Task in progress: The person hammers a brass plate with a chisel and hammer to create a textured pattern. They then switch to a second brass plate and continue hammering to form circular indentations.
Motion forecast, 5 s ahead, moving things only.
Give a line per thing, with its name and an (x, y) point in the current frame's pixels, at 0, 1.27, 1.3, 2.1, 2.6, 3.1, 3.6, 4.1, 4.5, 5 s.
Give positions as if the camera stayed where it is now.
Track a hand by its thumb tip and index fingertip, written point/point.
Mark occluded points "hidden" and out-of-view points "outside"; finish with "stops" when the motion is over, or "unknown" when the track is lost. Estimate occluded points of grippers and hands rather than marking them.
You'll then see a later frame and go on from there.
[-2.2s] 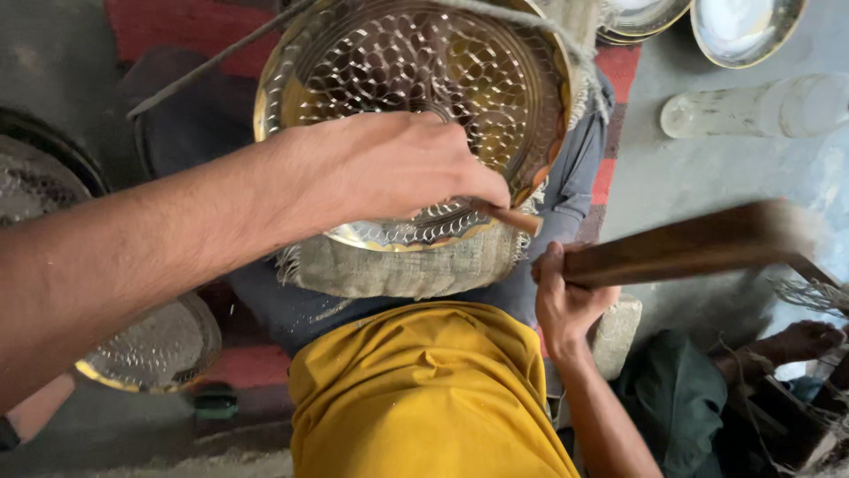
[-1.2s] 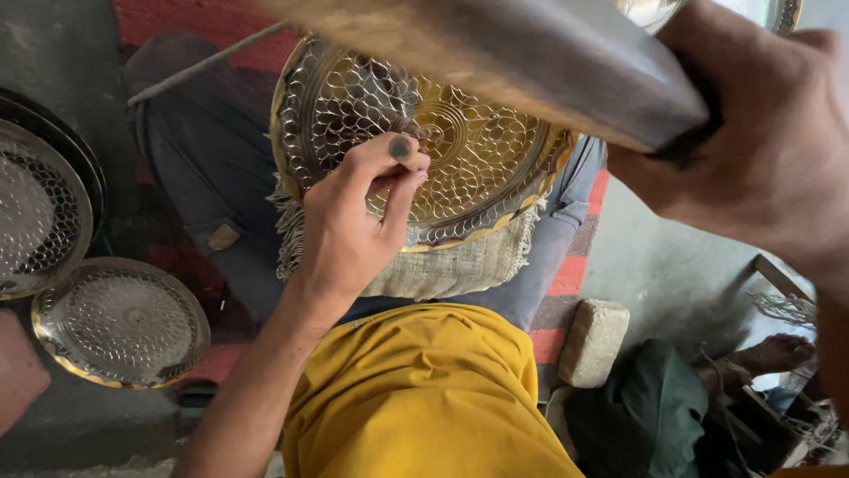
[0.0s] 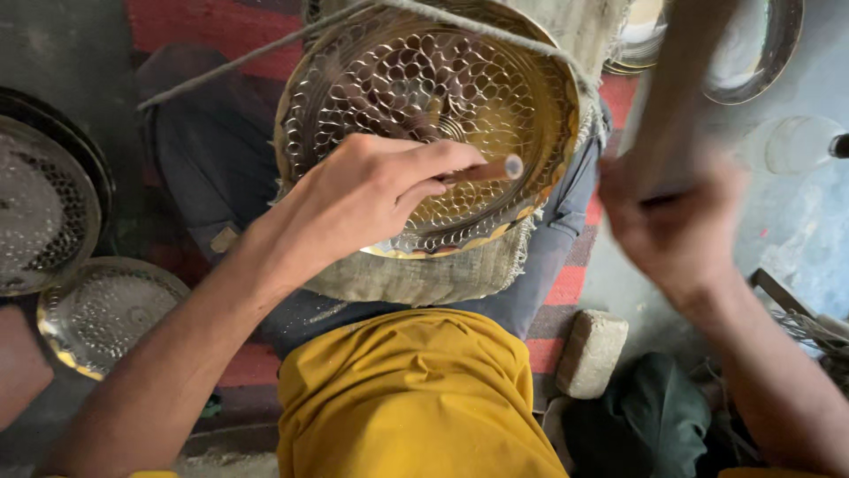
wooden-handled chisel: (468, 174) (492, 213) (493, 214) (450, 178) (396, 178) (362, 176) (383, 154) (450, 163) (484, 195) (479, 196)
dark wooden bar hammer: (681, 86) (639, 233) (668, 244) (517, 135) (422, 89) (396, 114) (384, 87) (595, 86) (620, 193) (648, 252)
left hand: (445, 189)/(473, 157) (442, 181)/(501, 198) (442, 181)/(502, 198) (440, 190)/(472, 155) (412, 188)/(405, 151) (390, 189)/(364, 174) (395, 174)/(383, 141) (443, 168)/(485, 133) (420, 160)/(487, 170) (421, 163)/(482, 178)
right hand: (608, 171)/(628, 168) (547, 237)/(555, 244) (552, 237)/(556, 244) (598, 179)/(627, 180) (560, 137)/(593, 115) (547, 117)/(549, 78) (550, 126)/(583, 89) (570, 187)/(589, 153) (545, 222)/(563, 226) (546, 248)/(561, 260)

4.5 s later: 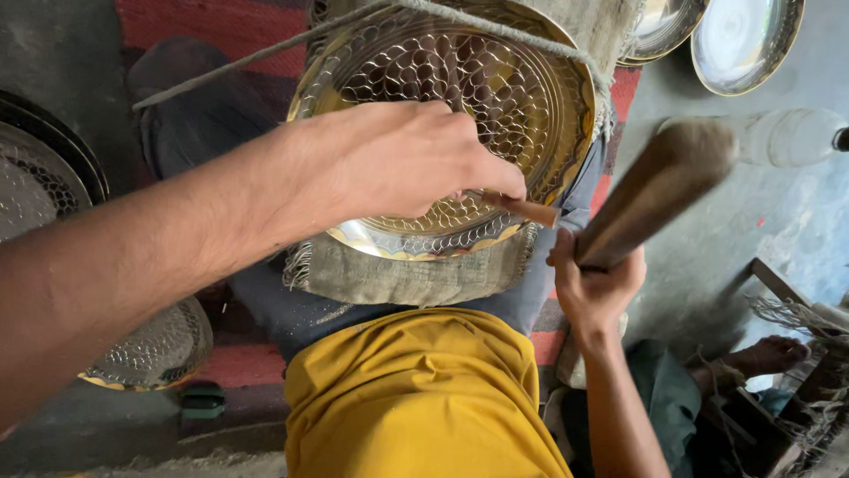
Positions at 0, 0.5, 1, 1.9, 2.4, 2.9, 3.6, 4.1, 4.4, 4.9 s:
wooden-handled chisel: (511, 204) (506, 206) (442, 188) (380, 202) outside (298, 44) (531, 165) (539, 215) (534, 213) (516, 200)
dark wooden bar hammer: (646, 197) (674, 257) (518, 143) (421, 139) (742, 66) (769, 52) (707, 223) (724, 222) (719, 220) (568, 168)
brass plate with dense scale pattern: (442, 126) (442, 126) (442, 126) (442, 126) (447, 133) (464, 136) stops
left hand: (444, 169)/(514, 178) (445, 172)/(509, 187) (446, 184)/(475, 146) (411, 198)/(378, 193) outside (377, 84)/outside (507, 190)/(554, 148) (483, 185)/(568, 195) (481, 185)/(558, 198) (465, 191)/(535, 180)
right hand: (567, 227)/(585, 230) (567, 252)/(582, 264) (636, 175)/(664, 163) (593, 133)/(602, 92) (592, 173)/(611, 168) (609, 163)/(622, 165) (586, 222)/(601, 225) (597, 232)/(602, 242) (590, 239)/(619, 254) (632, 213)/(662, 200)

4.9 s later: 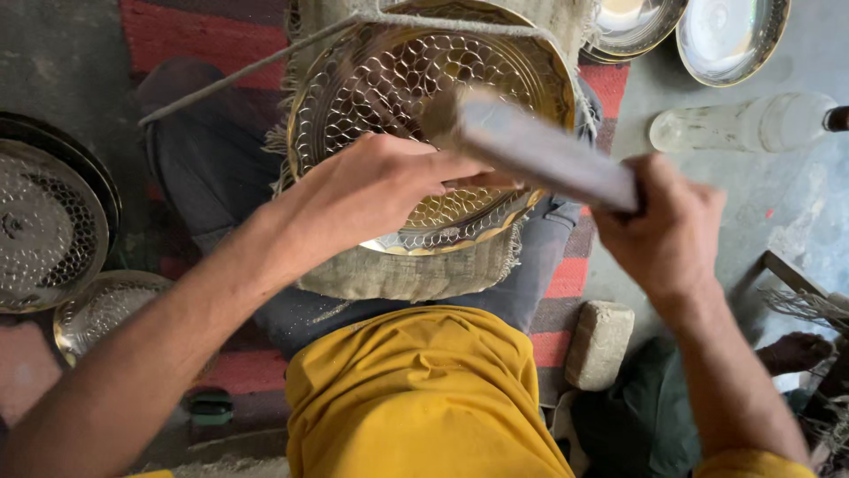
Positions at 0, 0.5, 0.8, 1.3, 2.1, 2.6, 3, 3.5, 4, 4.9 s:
wooden-handled chisel: (475, 181) (409, 167) (449, 156) (478, 177) (482, 209) (456, 184) (424, 174) (392, 197) (442, 168) (475, 201)
dark wooden bar hammer: (533, 151) (464, 85) (481, 78) (736, 138) (628, 221) (636, 108) (496, 74) (430, 146) (484, 74) (551, 204)
left hand: (426, 175)/(491, 160) (421, 184)/(406, 153) (448, 173)/(466, 134) (441, 168)/(497, 154) (423, 189)/(502, 191) (430, 194)/(468, 161) (420, 189)/(428, 146) (415, 192)/(396, 178) (435, 187)/(451, 147) (430, 192)/(487, 188)
right hand: (598, 192)/(625, 176) (611, 138)/(636, 124) (555, 168)/(591, 149) (575, 210)/(583, 231) (546, 222)/(562, 232) (576, 191)/(612, 186) (593, 148)/(613, 113) (572, 116)/(567, 79) (591, 167)/(618, 115) (555, 231)/(586, 237)

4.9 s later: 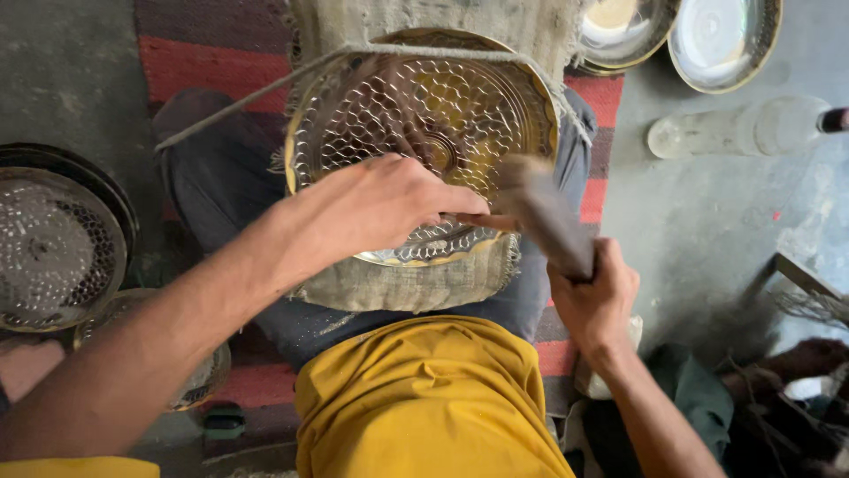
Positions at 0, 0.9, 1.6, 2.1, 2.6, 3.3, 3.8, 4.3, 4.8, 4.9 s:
wooden-handled chisel: (472, 219) (426, 202) (198, 225) hidden hidden (69, 237) (67, 248) (83, 116) (276, 59) (270, 64)
dark wooden bar hammer: (547, 219) (568, 105) (628, 205) (574, 287) (574, 280) hidden hidden hidden hidden hidden
brass plate with dense scale pattern: (422, 149) (422, 149) (422, 149) (257, 190) (149, 200) (48, 210) (43, 228) stops
brass plate with engraved circles: (724, 33) (724, 33) (724, 33) (724, 33) (724, 33) outside outside outside outside outside
grey cord: (405, 49) (405, 49) (405, 49) (405, 49) (405, 49) (405, 49) (405, 49) (405, 49) (424, 94) (421, 90)
left hand: (429, 212)/(483, 207) (425, 218)/(432, 182) (255, 207)/(236, 201) (167, 214)/(143, 246) unknown
right hand: (552, 244)/(582, 249) (582, 196)/(610, 174) (574, 235)/(600, 243) (582, 229)/(595, 234) (687, 59)/(687, 74) outside outside unknown

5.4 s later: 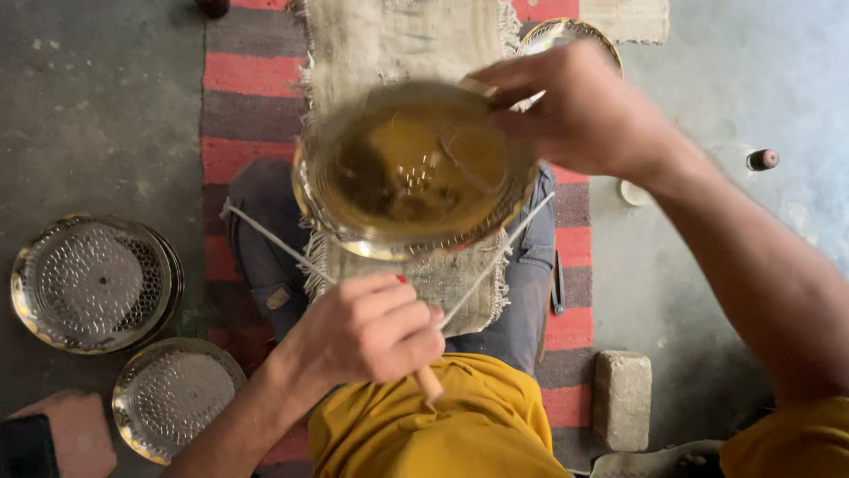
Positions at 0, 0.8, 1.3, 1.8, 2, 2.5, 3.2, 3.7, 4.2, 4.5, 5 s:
wooden-handled chisel: (419, 366) (295, 132) (266, 128) (256, 118) (259, 152) (423, 220) (451, 240) (449, 250) (453, 242) (441, 237) (401, 244)
dark wooden bar hammer: hidden hidden hidden hidden hidden hidden (579, 194) (516, 235) (533, 204) (497, 178) (421, 197)
brass plate with engraved circles: (415, 170) (421, 202) stops
grey cord: (435, 327) (413, 149) (406, 136) (408, 120) stops
left hand: (439, 316)/(411, 325) (340, 140)/(301, 152) (338, 129)/(282, 124) (304, 122)/(284, 134) (303, 168)/(295, 162) (423, 244)/(427, 209) (436, 254)/(459, 223) (430, 249)/(467, 233) (426, 254)/(454, 230) (428, 256)/(439, 224) (411, 260)/(400, 241)
right hand: (486, 114)/(455, 73) (490, 145)/(498, 139) (450, 120)/(446, 103) (492, 107)/(484, 98) (598, 127)/(581, 149) (522, 279)/(533, 255) (542, 268)/(550, 257) (546, 252)/(562, 245) (544, 243)/(564, 233) (539, 226)/(554, 207) (521, 199)/(529, 182)

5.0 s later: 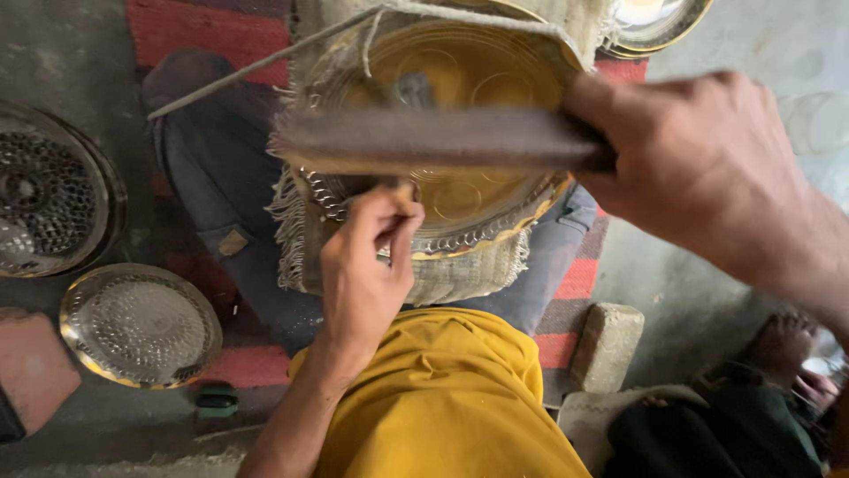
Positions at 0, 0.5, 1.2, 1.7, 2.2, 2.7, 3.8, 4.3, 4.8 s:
wooden-handled chisel: (405, 197) (406, 196) (424, 191) (454, 196) (488, 237) (497, 208) (484, 211) (505, 245) (506, 251)
dark wooden bar hammer: (444, 142) (558, 71) (438, 105) (500, 128) (568, 233) (596, 218) (562, 162) (564, 256) (658, 267)
left hand: (415, 219)/(404, 195) (420, 211)/(408, 187) (429, 210)/(421, 184) (439, 220)/(457, 176) (441, 232)/(495, 220) (460, 217)/(502, 199) (445, 225)/(489, 191) (450, 236)/(514, 226) (449, 233)/(520, 242)
right hand: (583, 156)/(600, 133) (560, 176)/(565, 115) (580, 146)/(595, 110) (590, 189)/(613, 158) (555, 266)/(585, 270) (538, 275)/(553, 278) (594, 212)/(618, 194) (547, 282)/(569, 283) (558, 266)/(571, 275)

